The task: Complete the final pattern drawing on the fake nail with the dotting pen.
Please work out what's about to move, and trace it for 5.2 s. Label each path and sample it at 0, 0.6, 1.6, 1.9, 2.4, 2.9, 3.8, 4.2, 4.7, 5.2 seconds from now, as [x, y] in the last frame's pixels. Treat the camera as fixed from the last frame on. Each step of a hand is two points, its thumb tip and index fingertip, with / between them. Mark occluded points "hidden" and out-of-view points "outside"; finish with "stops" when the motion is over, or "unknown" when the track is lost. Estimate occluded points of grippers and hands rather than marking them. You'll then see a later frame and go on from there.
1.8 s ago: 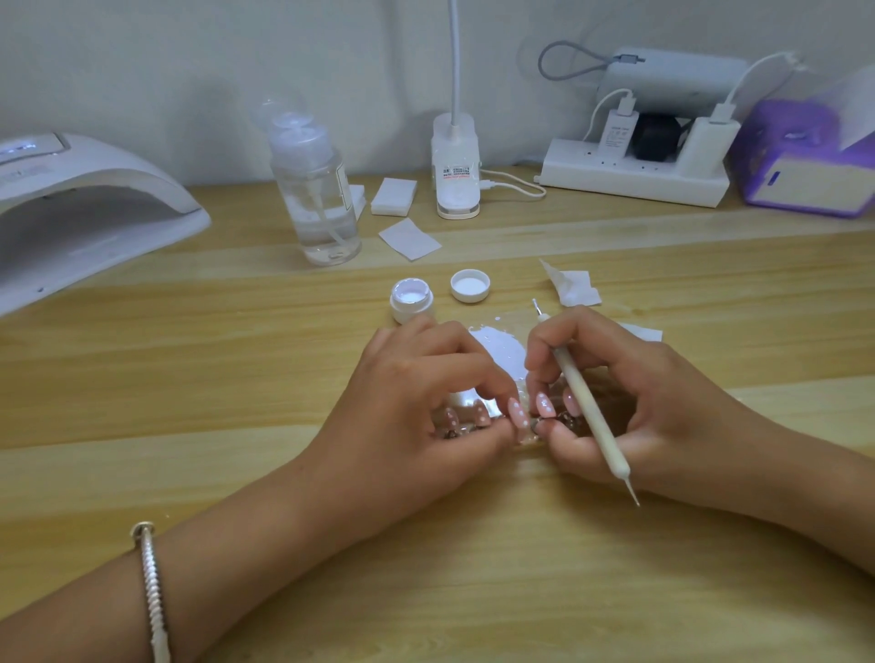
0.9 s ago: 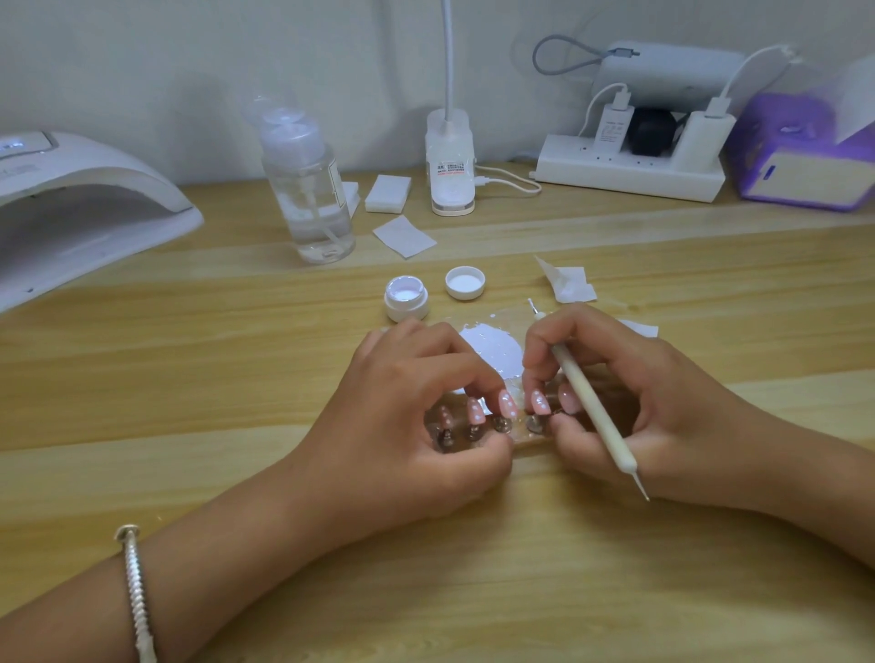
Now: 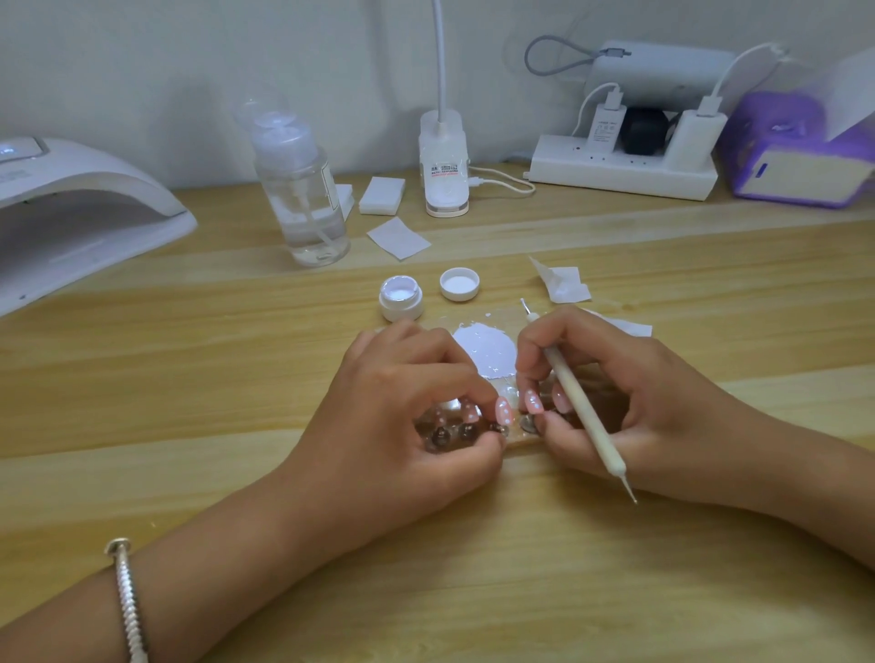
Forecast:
white dotting pen: [578, 401] [575, 401] [662, 317] [589, 338] [598, 259] [563, 289] [593, 272] [617, 286] [611, 289] [608, 288]
pink fake nail on metal stand: [561, 399] [561, 399] [577, 345] [490, 347] [412, 306] [423, 322] [445, 337] [448, 340] [466, 352] [467, 353]
left hand: [500, 442]/[504, 423] [507, 420]/[503, 412] [518, 424]/[495, 402] [496, 370]/[508, 353] [418, 319]/[433, 306] [435, 339]/[439, 329] [451, 349]/[461, 349] [460, 350]/[464, 360] [473, 356]/[484, 361] [473, 355]/[484, 360]
right hand: [533, 424]/[519, 376] [531, 423]/[517, 377] [578, 352]/[586, 281] [494, 370]/[520, 301] [551, 222]/[527, 276] [511, 264]/[517, 320] [547, 228]/[511, 279] [485, 258]/[504, 305] [464, 268]/[500, 325] [466, 274]/[501, 330]

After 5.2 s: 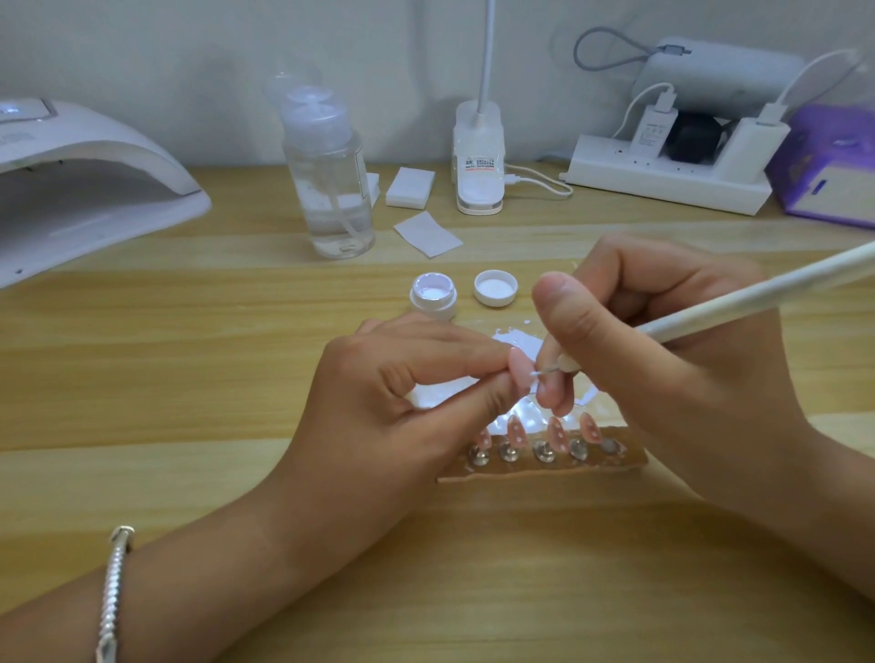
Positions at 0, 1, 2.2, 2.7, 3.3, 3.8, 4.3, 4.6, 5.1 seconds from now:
white dotting pen: [722, 309] [718, 306] [751, 232] [626, 306] [625, 301] [655, 292] [665, 293] [668, 292] [767, 280]
pink fake nail on metal stand: [521, 369] [521, 369] [519, 363] [489, 344] [487, 342] [493, 350] [490, 350] [492, 352] [502, 359]
left hand: [529, 372]/[540, 378] [531, 372]/[542, 372] [522, 366]/[533, 364] [498, 353]/[505, 353] [497, 349]/[508, 351] [502, 359]/[509, 361] [505, 359]/[513, 363] [503, 364]/[512, 366] [508, 370]/[519, 369]
right hand: [540, 281]/[573, 348] [537, 287]/[568, 348] [576, 220]/[614, 294] [540, 285]/[559, 344] [546, 279]/[562, 340] [574, 258]/[573, 324] [585, 250]/[569, 313] [587, 244]/[567, 313] [588, 238]/[614, 310]

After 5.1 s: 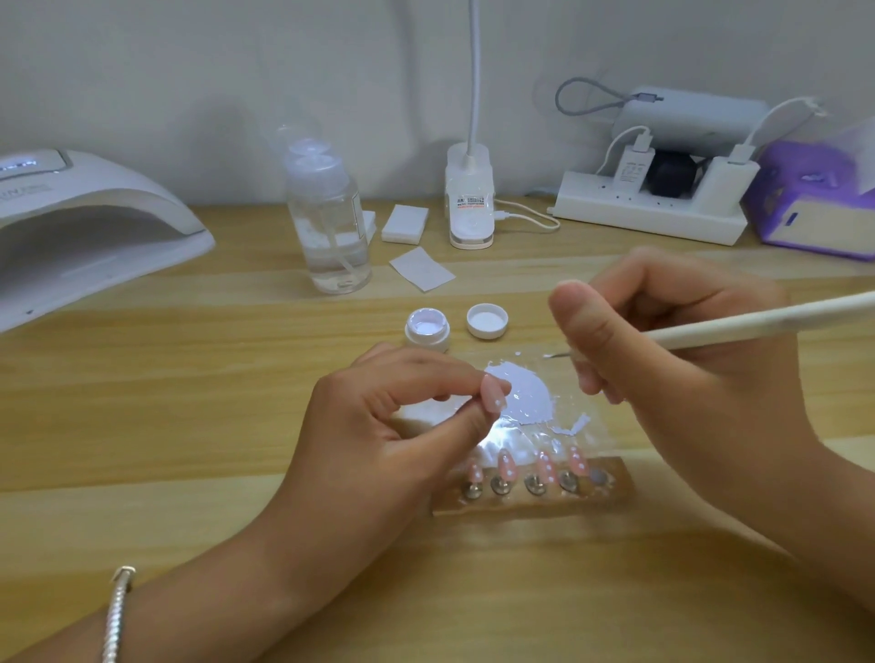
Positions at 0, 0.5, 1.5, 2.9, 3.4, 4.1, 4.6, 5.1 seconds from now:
white dotting pen: [725, 328] [691, 346] [679, 341] [672, 344] [697, 305] [618, 330] [607, 335] [606, 336]
pink fake nail on metal stand: [492, 395] [508, 407] [515, 414] [515, 414] [517, 413] [493, 381] stops
left hand: [498, 405]/[508, 405] [519, 414]/[527, 405] [524, 417]/[536, 410] [527, 416]/[539, 407] [525, 416]/[531, 414] [501, 393]/[508, 385] stops
right hand: [564, 288]/[591, 352] [524, 315]/[561, 379] [518, 317]/[553, 388] [519, 322]/[549, 389] [555, 268]/[592, 356] [537, 303]/[544, 370] [526, 316]/[534, 375] [526, 316]/[534, 375]

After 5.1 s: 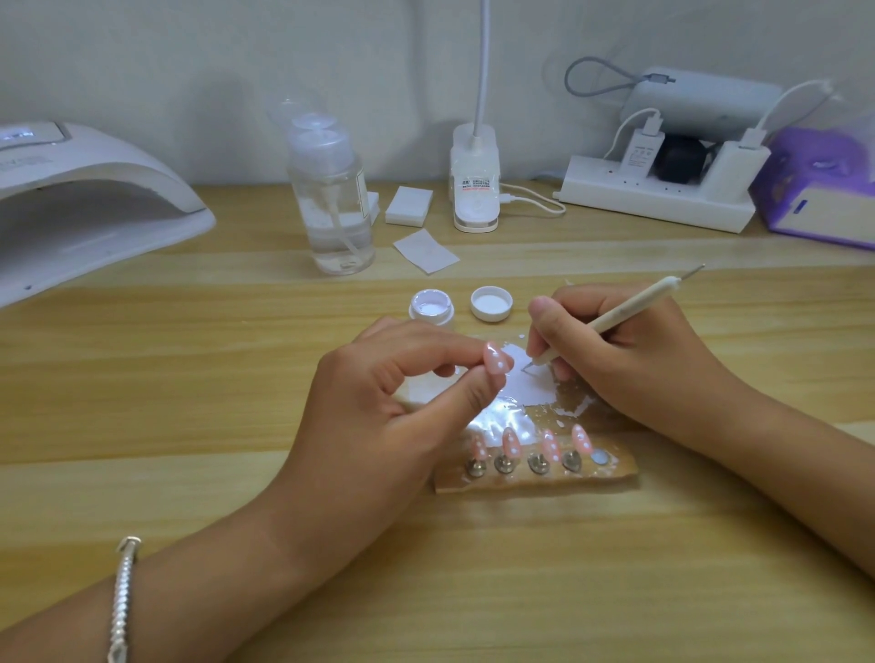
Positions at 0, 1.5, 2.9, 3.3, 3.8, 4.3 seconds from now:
white dotting pen: [612, 319] [653, 305] [709, 324] [708, 325] [709, 325] [722, 309]
pink fake nail on metal stand: [496, 360] [500, 369] [526, 397] stops
left hand: [504, 368]/[511, 364] [510, 379]/[524, 372] [533, 395]/[548, 395] [536, 394]/[551, 395] [534, 394]/[549, 394] [531, 397]/[541, 395]
right hand: [532, 298]/[538, 357] [564, 269]/[554, 332] [545, 290]/[564, 365] [538, 294]/[563, 364] [547, 297]/[560, 367] [571, 263]/[585, 343]

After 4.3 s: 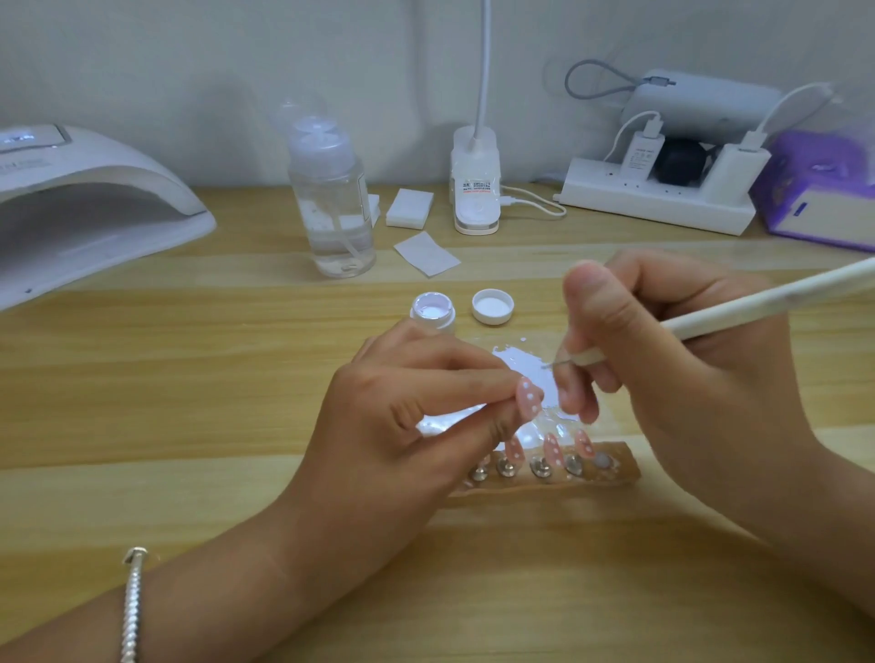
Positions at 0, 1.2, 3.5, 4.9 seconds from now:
white dotting pen: [725, 314] [626, 354] [749, 408] [643, 366]
pink fake nail on metal stand: [528, 399] [513, 371] [603, 454] [603, 454]
pink fake nail on metal stand: [480, 472] [480, 472] [479, 462] [477, 368]
white wipe: hidden [627, 369] [627, 369] [502, 332]
left hand: [534, 401]/[543, 399] [514, 388]/[509, 387] [486, 474]/[480, 464] [478, 382]/[495, 377]
right hand: [574, 268]/[588, 347] [487, 403]/[512, 295] [598, 430]/[598, 438] [428, 580]/[427, 582]

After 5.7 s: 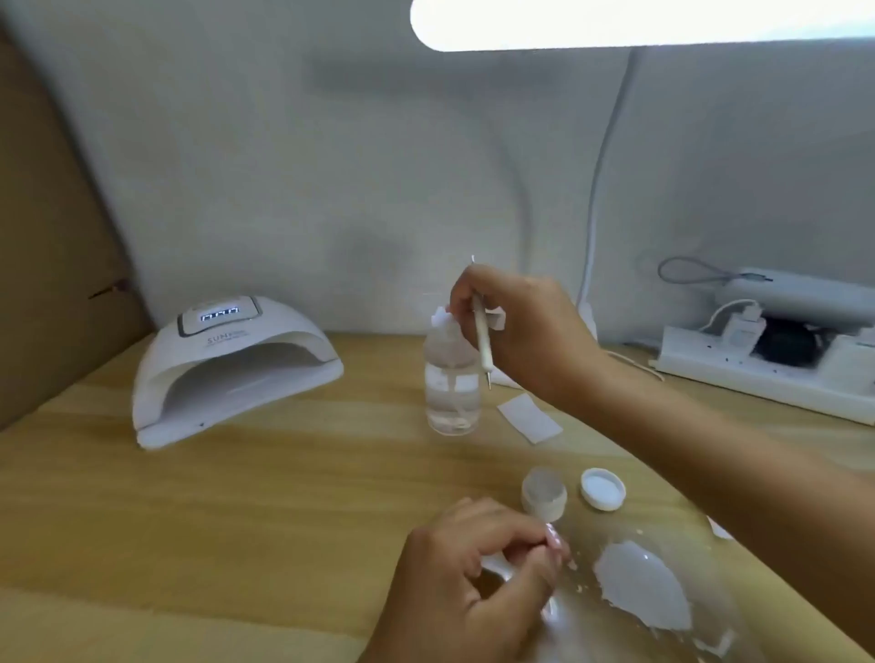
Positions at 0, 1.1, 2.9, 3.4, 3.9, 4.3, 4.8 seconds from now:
white dotting pen: [481, 325] [475, 350] [607, 602] [628, 527] [649, 453] [707, 391] [750, 383]
pink fake nail on metal stand: [555, 541] [554, 542] hidden [496, 476] [504, 480] [512, 490] [524, 501]
white wipe: [446, 316] [439, 314] [488, 509] [501, 462] [515, 412] [592, 391] [632, 382]
left hand: [562, 555]/[576, 557] [563, 551]/[577, 551] [524, 513]/[540, 509] [509, 498]/[533, 487] [521, 496]/[539, 498] [519, 500]/[547, 511] [529, 520]/[555, 525]
right hand: [471, 321]/[462, 315] [471, 352]/[467, 336] [529, 549]/[501, 540] unknown

